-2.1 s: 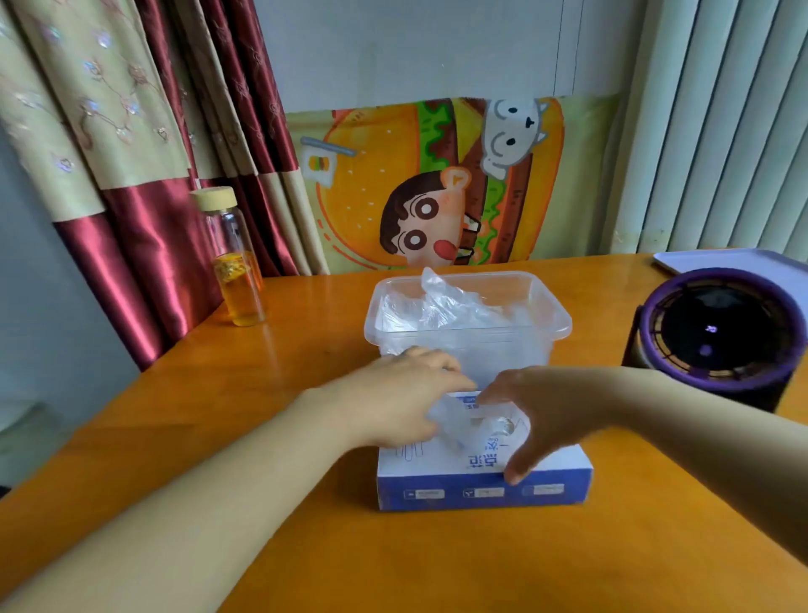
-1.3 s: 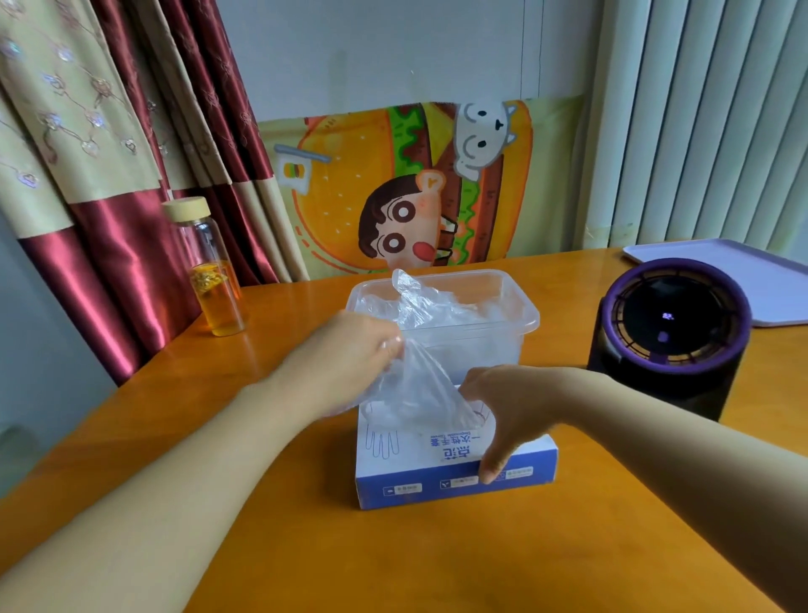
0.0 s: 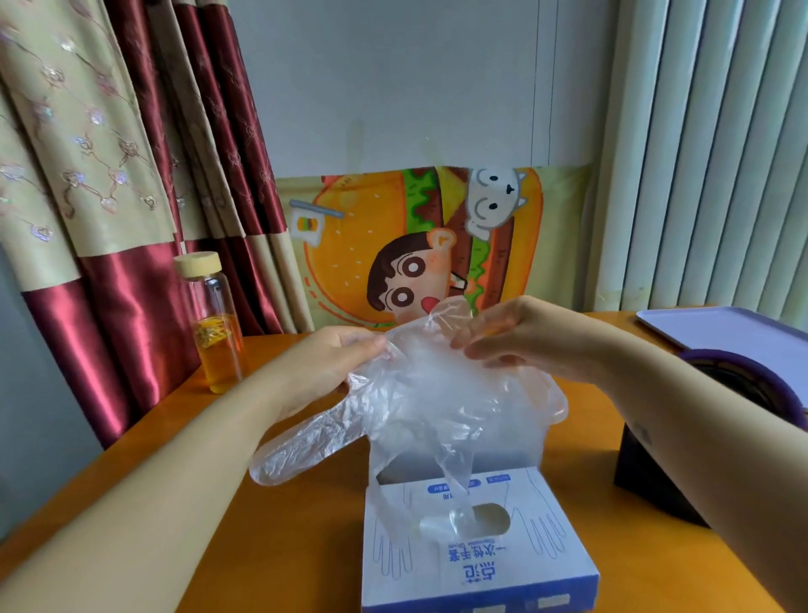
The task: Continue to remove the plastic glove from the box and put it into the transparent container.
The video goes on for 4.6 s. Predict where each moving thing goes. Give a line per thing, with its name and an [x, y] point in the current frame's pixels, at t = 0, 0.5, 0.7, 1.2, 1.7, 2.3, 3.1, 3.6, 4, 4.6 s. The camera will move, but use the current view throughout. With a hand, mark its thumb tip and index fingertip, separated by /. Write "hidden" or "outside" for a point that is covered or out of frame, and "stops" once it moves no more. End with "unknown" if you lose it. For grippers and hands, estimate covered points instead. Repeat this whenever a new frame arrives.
clear plastic glove: [429, 389] [442, 379] [460, 383] [450, 396] [452, 389] hidden hidden hidden hidden hidden
clear plastic glove: hidden hidden hidden hidden [447, 524] [447, 525] [464, 500] [489, 433] [484, 450] [460, 398]
left hand: [390, 335]/[404, 351] [402, 287]/[409, 279] [446, 408]/[442, 373] [411, 425]/[418, 424] [422, 385]/[421, 377] [443, 553]/[439, 467] [461, 582]/[462, 513] [458, 584]/[442, 494] [441, 464]/[462, 427] [398, 329]/[434, 344]
right hand: [458, 355]/[443, 349] [498, 379]/[484, 346] [501, 392]/[487, 358] [497, 405]/[491, 394] [480, 380]/[478, 362] [474, 533]/[442, 516] [463, 442]/[461, 445] [492, 384]/[497, 398] [490, 422]/[487, 363] [521, 363]/[521, 338]

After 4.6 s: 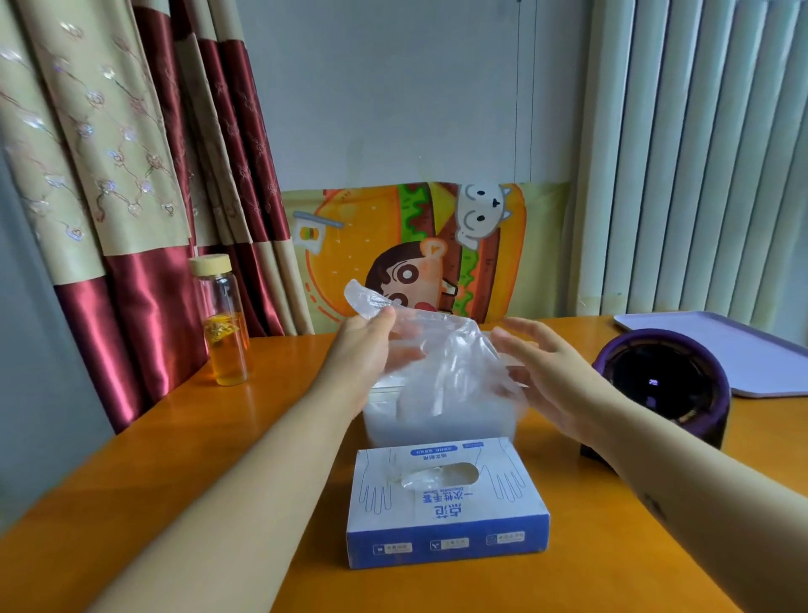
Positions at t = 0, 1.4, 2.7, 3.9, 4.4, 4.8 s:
clear plastic glove: [424, 479] [424, 479] [424, 479] [419, 472] [426, 459] [460, 381]
left hand: [388, 305]/[417, 317] [400, 384]/[428, 366] [424, 364]/[416, 373] [414, 505]/[424, 446] stops
right hand: [486, 328]/[491, 316] [454, 329]/[445, 285] [450, 368]/[440, 347] [411, 460]/[397, 445] [414, 410]/[415, 419] [441, 310]/[442, 309]

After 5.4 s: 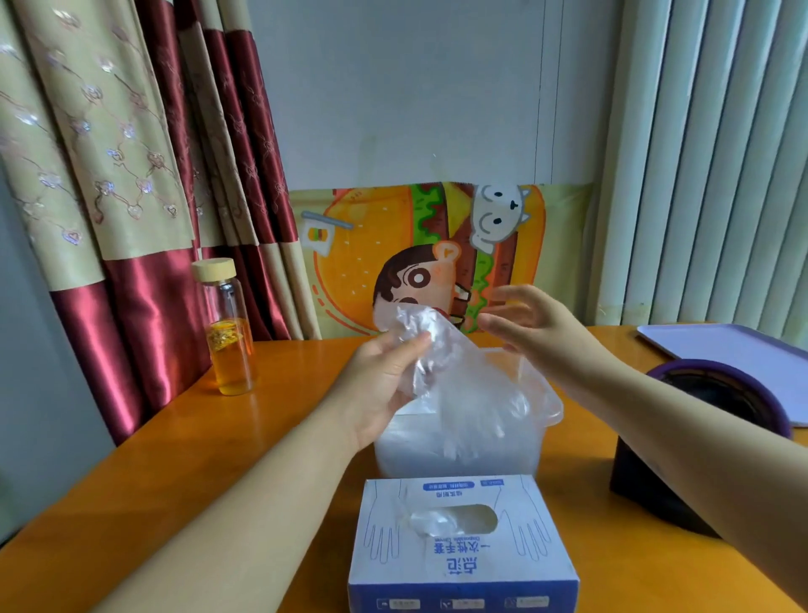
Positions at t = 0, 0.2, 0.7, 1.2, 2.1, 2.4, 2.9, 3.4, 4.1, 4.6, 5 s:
clear plastic glove: [461, 379] [435, 351] [411, 298] [380, 396] [457, 382] [452, 386] [447, 397] [428, 388] hidden hidden hidden
clear plastic glove: [433, 521] [433, 521] [433, 521] [433, 521] [433, 521] [433, 521] [433, 521] [433, 521] [431, 516] [455, 510] [454, 507]
left hand: [436, 337]/[442, 329] [407, 311]/[411, 308] [388, 292]/[389, 272] [332, 299]/[324, 267] [440, 405]/[427, 390] [430, 419]/[418, 402] [417, 426]/[416, 427] [386, 386]/[399, 376] [419, 545]/[427, 487] stops
right hand: [471, 315]/[480, 294] [485, 333]/[485, 359] [448, 269]/[471, 245] [419, 347]/[373, 325] [482, 387]/[467, 352] [479, 379]/[469, 343] [482, 413]/[454, 401] [470, 407]/[459, 385] [441, 519]/[436, 519] [452, 480]/[442, 477] [444, 463]/[441, 461]

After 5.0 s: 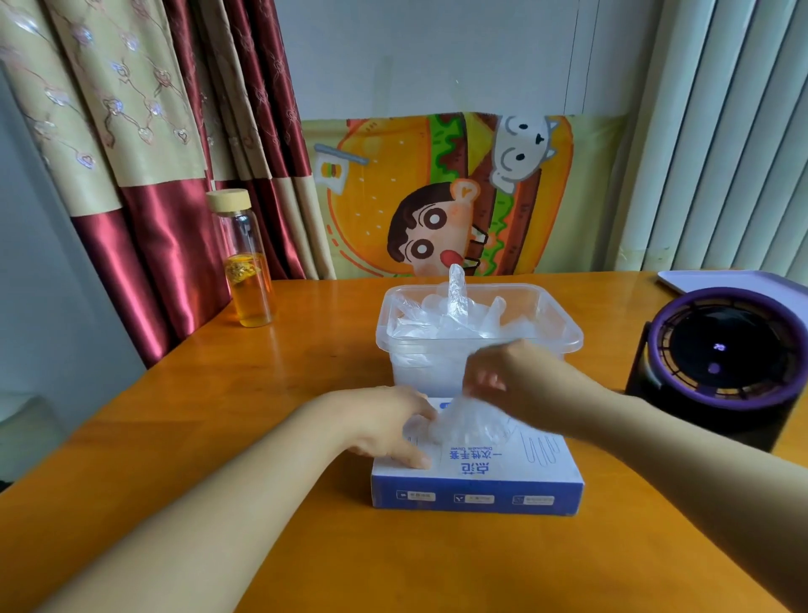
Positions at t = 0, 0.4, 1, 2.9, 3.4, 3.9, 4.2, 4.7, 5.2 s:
clear plastic glove: [470, 421] [456, 312] [451, 276] [455, 318] [460, 339] [460, 326] [456, 315] [456, 315] hidden
clear plastic glove: hidden hidden hidden hidden hidden hidden [467, 426] [467, 426] [450, 434]
left hand: [437, 457]/[445, 413] [468, 375]/[459, 330] [431, 237]/[432, 241] [448, 344]/[452, 340] [475, 315]/[474, 311] [429, 345]/[421, 332] [423, 348]/[423, 349] [418, 300]/[427, 297] [461, 447]/[453, 400]
right hand: [461, 382]/[458, 381] [490, 286]/[481, 303] [530, 263]/[518, 273] [475, 355]/[456, 327] [476, 355]/[467, 334] [480, 366]/[466, 342] [482, 363]/[474, 346] [471, 374]/[458, 374] [467, 427]/[466, 431]

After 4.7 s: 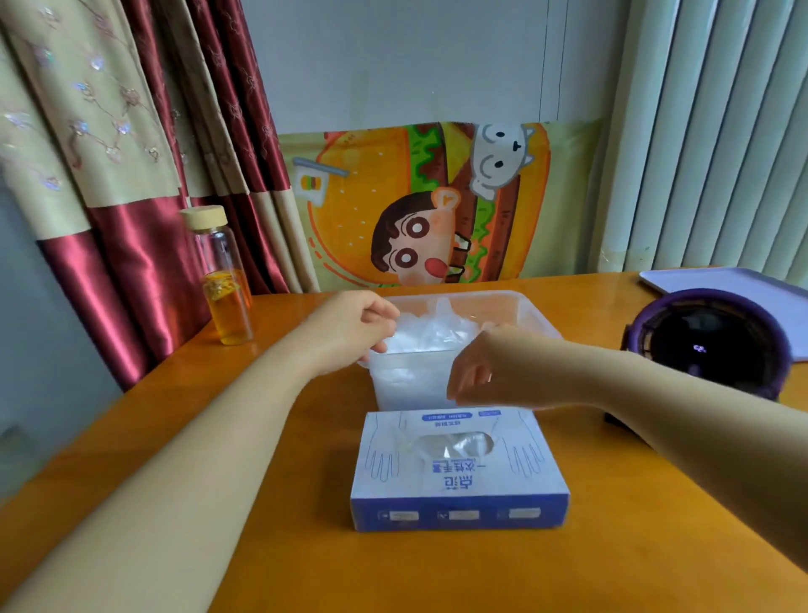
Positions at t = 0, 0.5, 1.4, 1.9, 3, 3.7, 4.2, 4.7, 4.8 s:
clear plastic glove: [452, 446] [435, 455] [435, 445] [442, 448] [430, 454] [450, 421] [470, 372] [465, 315] [443, 311]
left hand: [394, 318]/[404, 314] [445, 469]/[436, 419] [445, 471]/[434, 421] [448, 475]/[432, 410] [448, 482]/[442, 418] [450, 478]/[448, 419] [455, 480]/[443, 413] [373, 337]/[365, 266] [410, 303]/[395, 237]
right hand: [451, 392]/[439, 393] [451, 446]/[451, 451] [439, 419]/[437, 423] [457, 382]/[463, 397] [425, 418]/[421, 435] [447, 360]/[435, 376] [459, 262]/[453, 284] [434, 225]/[417, 229] [419, 229]/[404, 233]

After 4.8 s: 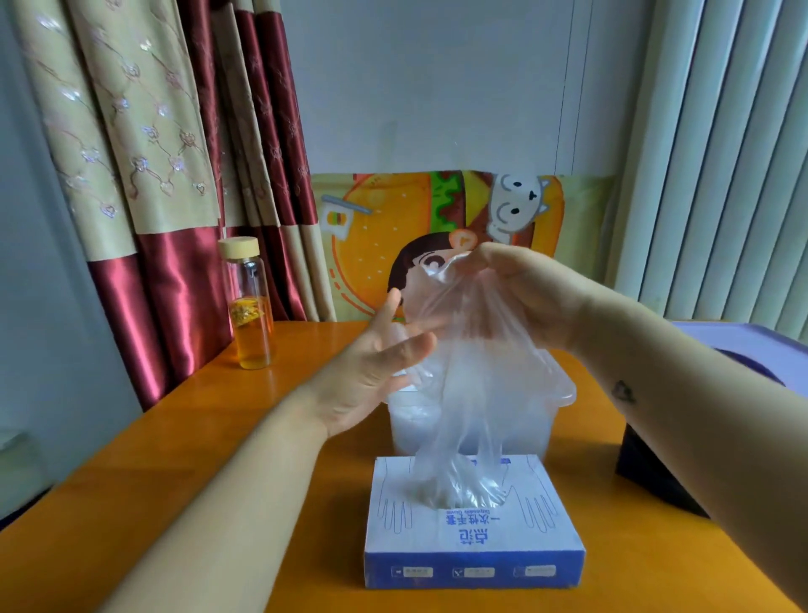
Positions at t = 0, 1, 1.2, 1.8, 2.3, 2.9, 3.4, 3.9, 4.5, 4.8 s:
clear plastic glove: [470, 354] [455, 373] [476, 371] [459, 381] [435, 385] [453, 387] [449, 367] hidden hidden hidden
clear plastic glove: hidden [462, 484] [462, 484] [462, 484] [462, 484] [462, 484] [462, 484] [462, 484] [468, 468] [496, 465]
left hand: [443, 347]/[425, 280] [438, 289]/[445, 268] [433, 375]/[458, 378] [423, 401]/[431, 384] [451, 341]/[445, 337] [411, 404]/[406, 409] [413, 360]/[422, 353] [425, 460]/[420, 443] [442, 522]/[436, 469] [445, 520]/[444, 466]
right hand: [451, 279]/[438, 283] [511, 364]/[494, 340] [515, 379]/[495, 347] [468, 407]/[461, 371] [474, 414]/[462, 384] [479, 417]/[465, 385] [496, 386]/[482, 367] [466, 483]/[455, 459] [436, 414]/[444, 410] [442, 403]/[458, 393]

